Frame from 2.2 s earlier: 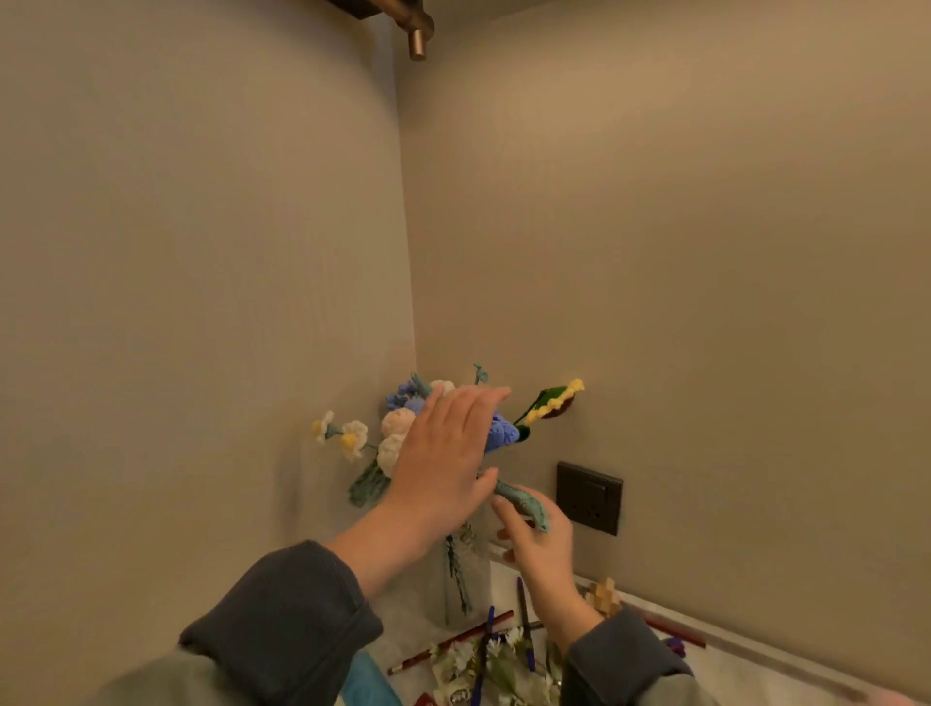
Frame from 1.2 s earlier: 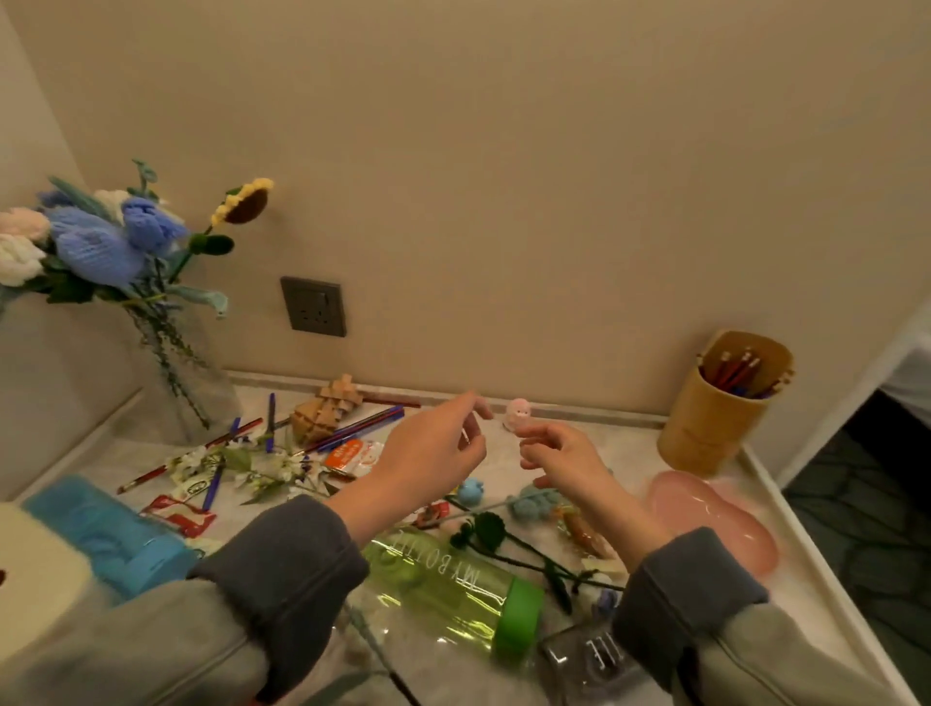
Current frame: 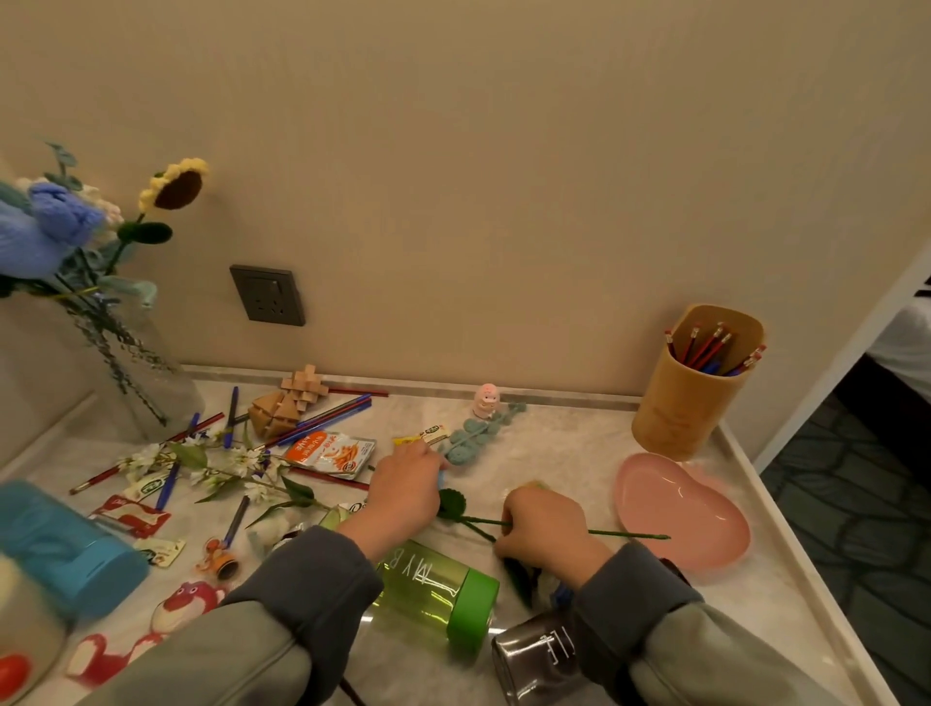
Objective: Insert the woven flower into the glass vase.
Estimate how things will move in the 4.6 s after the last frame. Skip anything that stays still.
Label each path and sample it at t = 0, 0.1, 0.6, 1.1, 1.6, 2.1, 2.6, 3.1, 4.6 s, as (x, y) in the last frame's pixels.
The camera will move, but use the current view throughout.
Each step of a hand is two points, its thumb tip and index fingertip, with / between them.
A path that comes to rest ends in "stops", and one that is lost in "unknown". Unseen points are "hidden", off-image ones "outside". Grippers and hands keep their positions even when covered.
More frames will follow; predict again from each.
pink crochet rose: (473, 517) (471, 515) (506, 414) (460, 321) (264, 311) (155, 127) (53, 152) (4, 139) (13, 78)
blue and white crochet rose: (541, 585) (539, 580) (599, 381) (501, 243) (307, 333) (105, 244) outside outside outside
left hand: (430, 480)/(451, 453) (430, 477)/(448, 445) (467, 429)/(484, 398) (452, 352)/(415, 309) (303, 344)/(312, 328) (110, 343)/(131, 335) (69, 288)/(76, 288) (69, 268)/(91, 272) (7, 249)/outside
right hand: (499, 540)/(506, 530) (497, 540)/(502, 531) (525, 407)/(517, 405) (480, 296)/(463, 310) (322, 310)/(326, 320) (189, 205)/(166, 215) (54, 259)/(56, 274) (40, 243)/(17, 240) (28, 156)/(35, 163)

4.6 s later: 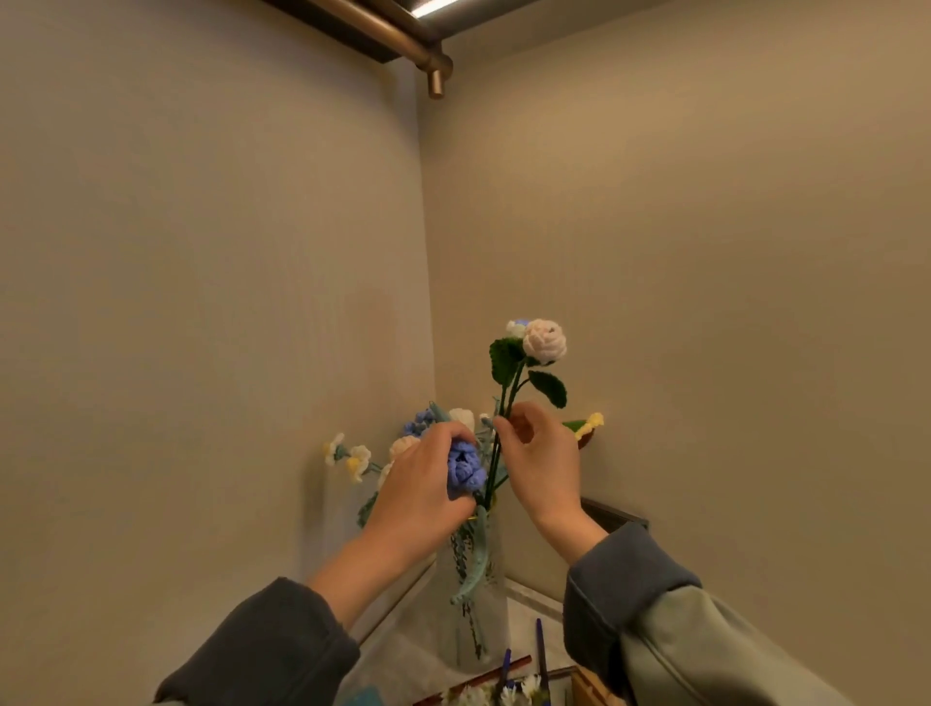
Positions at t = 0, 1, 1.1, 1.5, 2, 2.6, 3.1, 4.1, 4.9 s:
pink crochet rose: (524, 374) (547, 479) (547, 479) (547, 479) (547, 479) (547, 479) (547, 479) (547, 479) (475, 434)
blue and white crochet rose: (511, 357) (530, 473) stops
white crochet lily of the valley: hidden outside outside outside outside outside outside (651, 408) (593, 443)
left hand: (469, 496)/(473, 446) (624, 610)/(639, 561) (683, 653)/(700, 602) outside outside outside (662, 671)/(676, 627) (540, 465)/(554, 437) (470, 450)/(479, 429)
right hand: (495, 417)/(498, 423) (638, 604)/(623, 586) (692, 635)/(673, 616) outside outside outside outside (587, 466)/(587, 458) (516, 469)/(514, 479)

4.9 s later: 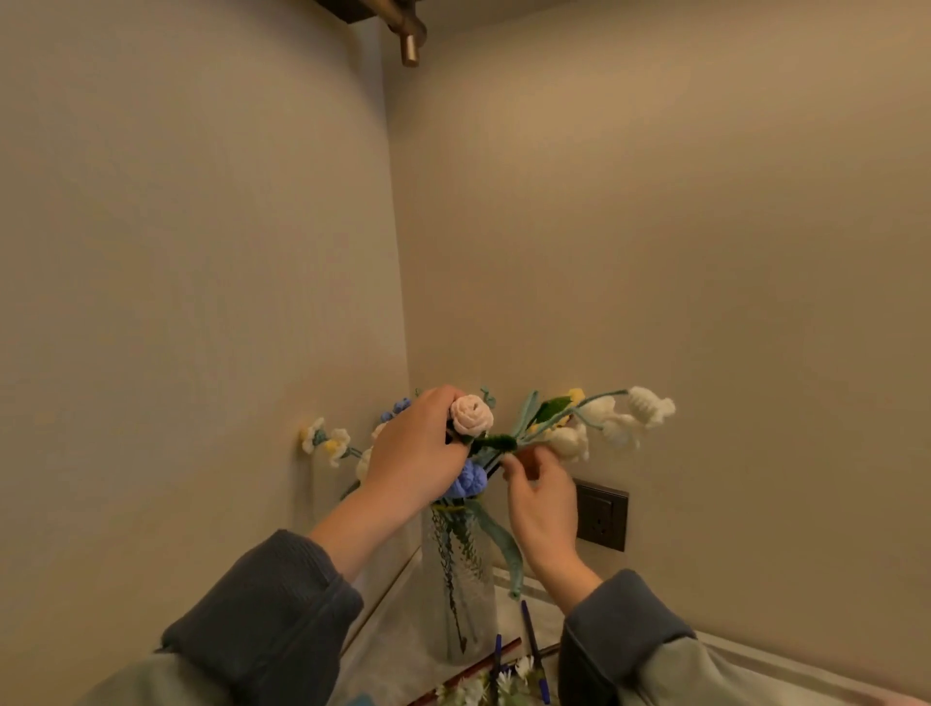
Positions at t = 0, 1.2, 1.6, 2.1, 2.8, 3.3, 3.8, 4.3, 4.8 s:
pink crochet rose: (470, 418) (493, 455) stops
white crochet lily of the valley: (582, 419) (558, 481) stops
teal crochet eucalyptus sprig: outside outside outside outside (735, 419) (487, 200) (443, 310) (434, 387) (441, 395)
left hand: (463, 435)/(472, 413) (872, 611)/(898, 548) outside outside (654, 504)/(689, 521) (452, 304)/(480, 306) (444, 370)/(459, 361) (443, 348)/(435, 322) (443, 349)/(439, 312)
right hand: (507, 451)/(506, 461) (790, 639)/(773, 643) outside outside (726, 435)/(701, 418) (482, 192)/(491, 182) (435, 302)/(439, 289) (433, 426)/(449, 410) (473, 353)/(466, 350)

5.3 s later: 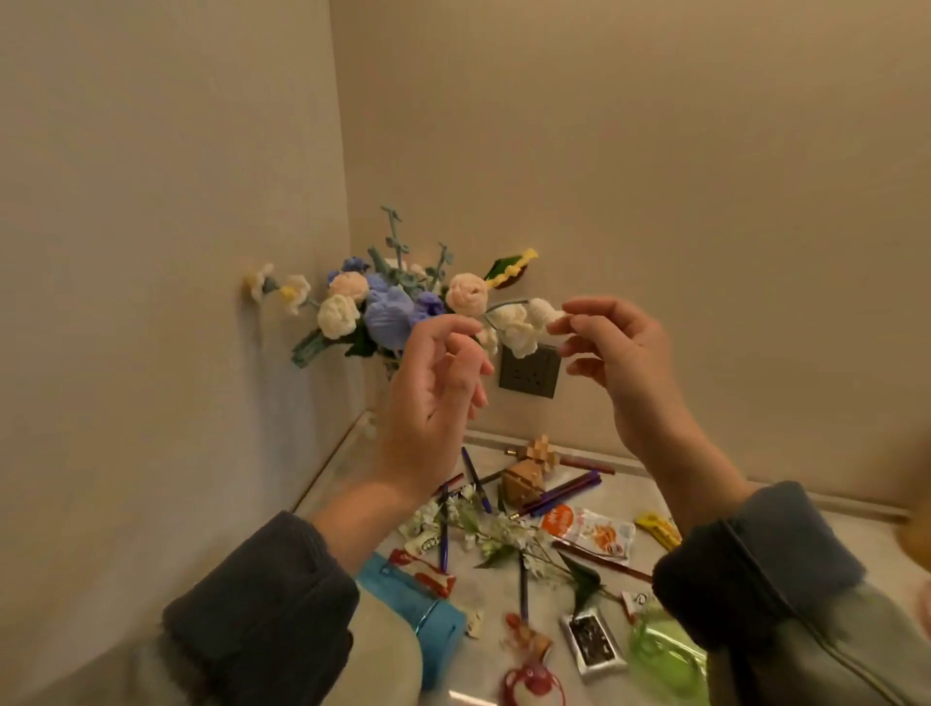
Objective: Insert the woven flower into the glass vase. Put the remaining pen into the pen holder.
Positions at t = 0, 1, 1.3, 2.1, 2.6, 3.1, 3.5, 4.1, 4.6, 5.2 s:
blue-capped ballpoint pen: (524, 585) (534, 580) (532, 581) (508, 465) (518, 471) (539, 463) (598, 475) (789, 539) (892, 560) outside
bunch of blue pens and red pencil: (560, 493) (560, 493) (560, 493) (568, 491) (561, 512) (588, 503) (643, 503) (776, 550) (881, 581) outside
left hand: (470, 347)/(482, 332) (544, 592)/(522, 557) (536, 588)/(519, 573) (509, 493)/(514, 497) (528, 502)/(534, 498) (547, 493)/(553, 490) (601, 495)/(606, 494) (786, 556)/(797, 557) (906, 590)/(921, 596) outside
right hand: (577, 322)/(561, 312) (601, 582)/(592, 569) (605, 577)/(596, 565) (558, 504)/(546, 497) (553, 512)/(548, 498) (595, 507)/(587, 509) (629, 490)/(616, 484) (768, 520)/(755, 506) (881, 539)/(857, 539) outside

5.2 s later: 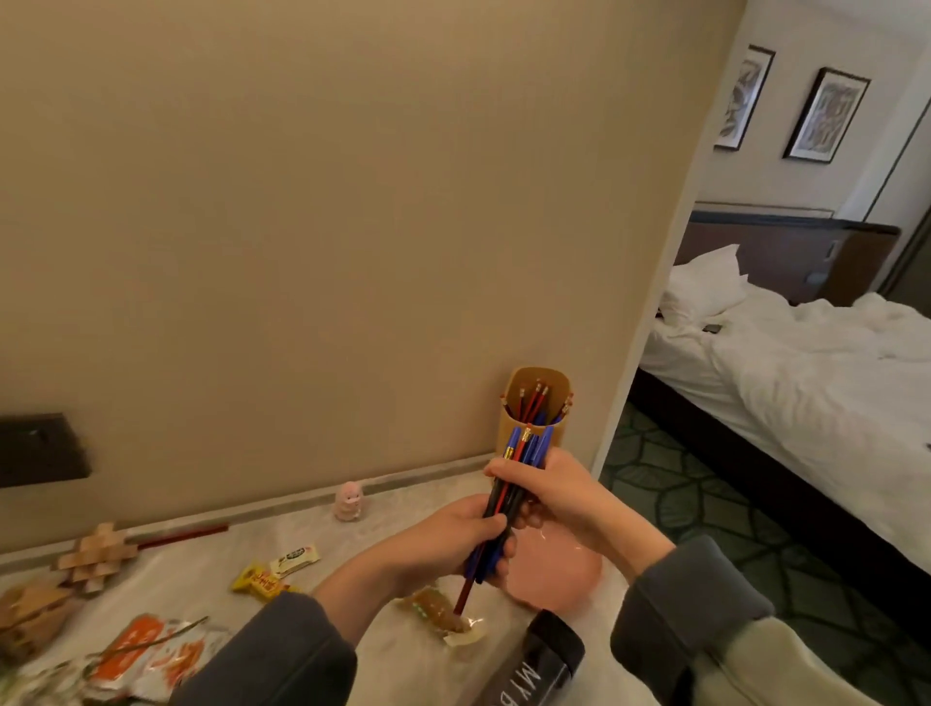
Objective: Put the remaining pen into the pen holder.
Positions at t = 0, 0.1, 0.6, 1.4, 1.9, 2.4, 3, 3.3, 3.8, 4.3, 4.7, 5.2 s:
blue-capped ballpoint pen: (499, 488) (524, 466) (583, 344) (555, 358) (550, 383) hidden hidden hidden hidden hidden hidden hidden
bunch of blue pens and red pencil: (508, 502) (532, 480) (589, 354) (562, 369) (557, 387) (537, 413) stops
pair of blue ballpoint pens: outside outside outside outside outside outside outside outside outside outside (14, 605) (50, 610)
red pencil: (179, 537) (179, 537) (179, 537) (179, 537) (179, 537) (179, 537) (179, 537) (179, 537) (179, 537) (153, 544) (166, 543) (165, 566)
spiky wooden burr puzzle: (96, 558) (96, 558) (96, 558) (96, 558) (96, 558) (96, 558) (96, 558) (96, 558) (88, 560) (168, 631) stops
faceted wooden ball puzzle: (29, 619) (29, 619) (29, 619) (29, 619) (29, 619) (29, 619) (29, 619) (29, 619) (22, 608) (80, 672) stops
left hand: (508, 515)/(522, 523) (532, 492)/(546, 501) (558, 393)/(572, 373) (540, 418)/(542, 389) (537, 424)/(541, 389) (521, 442)/(520, 406) (290, 536)/(287, 499) (98, 608)/(103, 562) (25, 598)/(27, 572) (53, 598)/(69, 597) (45, 601)/(48, 566) (23, 631)/(18, 574)
right hand: (487, 463)/(496, 482) (511, 445)/(521, 463) (580, 324)/(586, 349) (546, 349)/(562, 361) (541, 382)/(546, 387) (557, 376)/(552, 363) (333, 466)/(322, 467) (158, 537)/(136, 534) (72, 571)/(66, 542) (68, 552)/(63, 561) (115, 557)/(110, 546) (131, 559)/(135, 562)

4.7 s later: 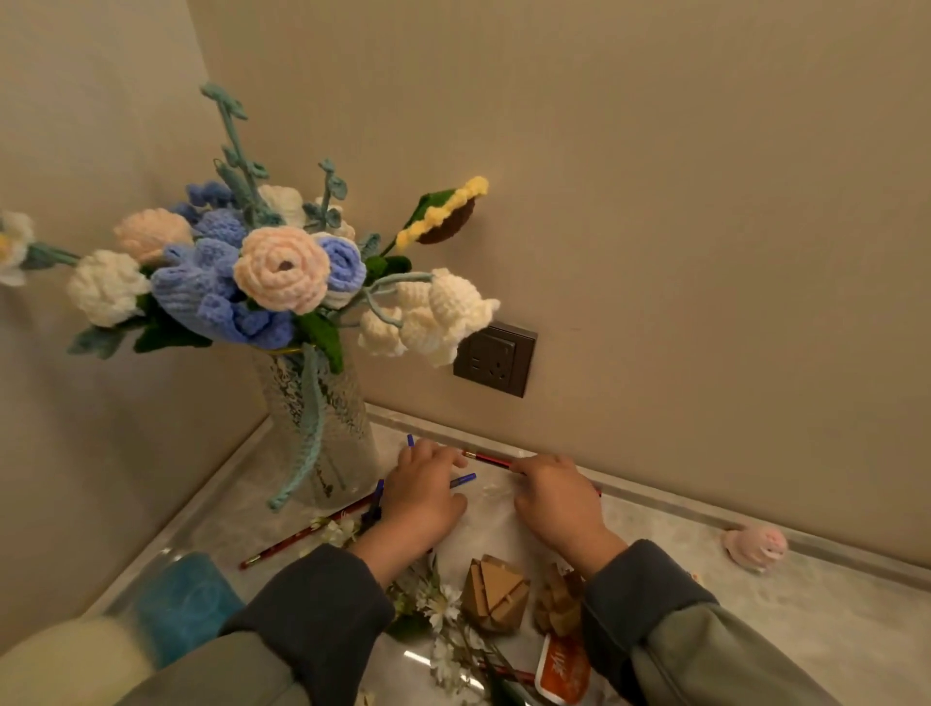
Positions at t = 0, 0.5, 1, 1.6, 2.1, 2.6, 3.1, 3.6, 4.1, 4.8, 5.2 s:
pair of blue ballpoint pens: (436, 473) (449, 485) (492, 441) (722, 554) outside outside outside outside outside outside outside
red pencil: (529, 470) (522, 490) (569, 447) (737, 567) outside outside outside outside outside outside hidden
left hand: (463, 488)/(466, 456) (440, 499)/(442, 448) (507, 445)/(523, 433) (721, 573)/(774, 563) outside outside outside outside outside outside (682, 564)/(668, 516)
right hand: (515, 478)/(506, 461) (522, 485)/(521, 487) (559, 427)/(544, 435) (741, 527)/(708, 539) outside outside outside outside outside outside (782, 587)/(743, 534)

